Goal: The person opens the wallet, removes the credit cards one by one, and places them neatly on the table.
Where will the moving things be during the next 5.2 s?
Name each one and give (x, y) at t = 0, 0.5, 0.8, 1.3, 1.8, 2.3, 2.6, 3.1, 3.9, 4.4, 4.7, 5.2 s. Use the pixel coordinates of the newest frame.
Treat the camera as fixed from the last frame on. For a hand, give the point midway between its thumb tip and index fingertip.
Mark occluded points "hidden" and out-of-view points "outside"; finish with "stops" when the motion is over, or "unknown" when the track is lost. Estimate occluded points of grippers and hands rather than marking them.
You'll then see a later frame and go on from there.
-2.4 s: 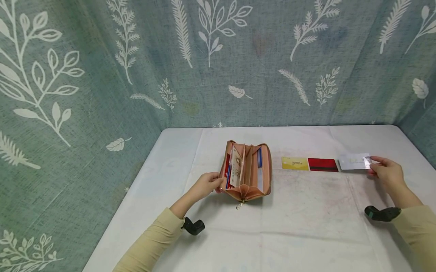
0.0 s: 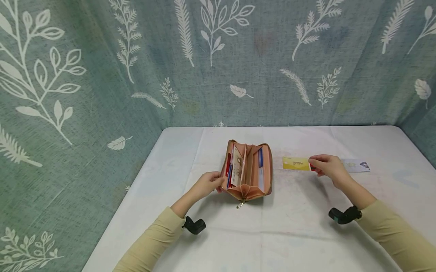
pale silver card: (261, 179) (261, 179) (261, 179) (261, 179) (264, 182) (265, 182) (265, 181) (267, 181) (268, 181) (270, 179) (273, 177) (275, 173)
right hand: (300, 158) (267, 168) (259, 174) (258, 182) (258, 185) (257, 188) (261, 185) (262, 183) (264, 187) (268, 184) (273, 178) (275, 172)

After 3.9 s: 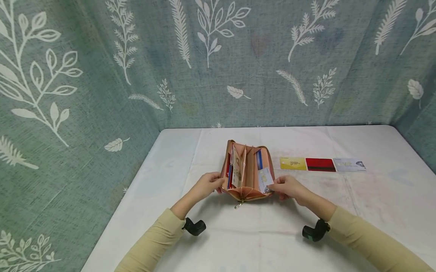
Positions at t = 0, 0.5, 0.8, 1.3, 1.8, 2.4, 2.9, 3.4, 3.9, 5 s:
pale silver card: (266, 181) (268, 179) (270, 177) (273, 172) (275, 170) (291, 168) (297, 179) (297, 183) stops
right hand: (262, 187) (266, 184) (270, 178) (273, 172) (277, 169) (294, 166) (299, 177) (299, 182) (300, 184) (297, 186)

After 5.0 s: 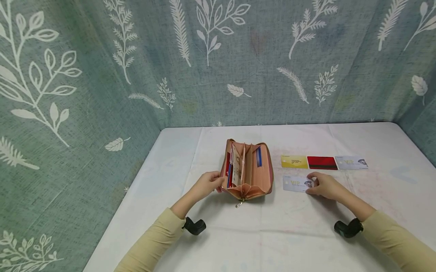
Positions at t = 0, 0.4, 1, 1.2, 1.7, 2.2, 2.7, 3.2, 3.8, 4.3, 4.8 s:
right hand: (298, 185) (298, 185) (293, 169) (283, 164) (258, 159) (255, 161) (254, 163) (255, 164) (260, 162) (260, 165) (264, 163)

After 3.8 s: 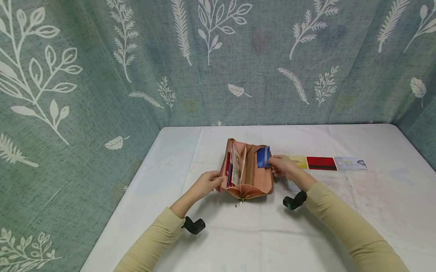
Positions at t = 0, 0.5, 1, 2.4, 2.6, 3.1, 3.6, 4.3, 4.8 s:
blue card with silver stripe: (263, 157) (264, 156) (265, 155) (284, 148) (290, 151) (306, 158) (324, 171) (332, 180) (330, 185)
right hand: (260, 162) (260, 165) (264, 162) (287, 147) (295, 147) (310, 152) (328, 164) (335, 175) (334, 180)

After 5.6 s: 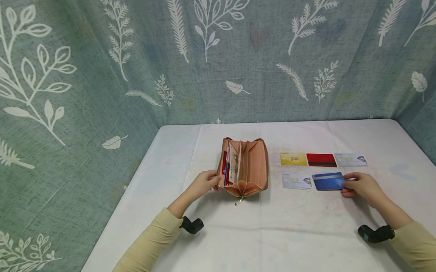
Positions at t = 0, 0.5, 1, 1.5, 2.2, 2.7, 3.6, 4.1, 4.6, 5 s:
right hand: (334, 181) (334, 184) (334, 185) (336, 177) (304, 164) (271, 163) (253, 161) stops

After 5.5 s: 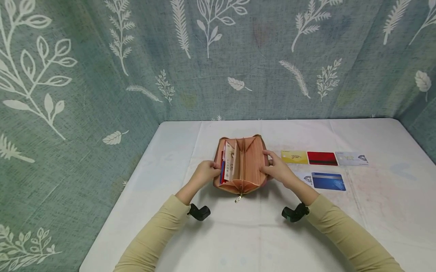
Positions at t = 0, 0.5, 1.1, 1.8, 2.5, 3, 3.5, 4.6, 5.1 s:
red VIP card: (221, 161) (222, 161) (223, 161) (218, 160) (218, 158) (216, 157) (214, 155) (196, 152) (188, 153)
left hand: (212, 171) (213, 170) (211, 171) (202, 166) (208, 166) (201, 158) (197, 152) (178, 151) (169, 151)

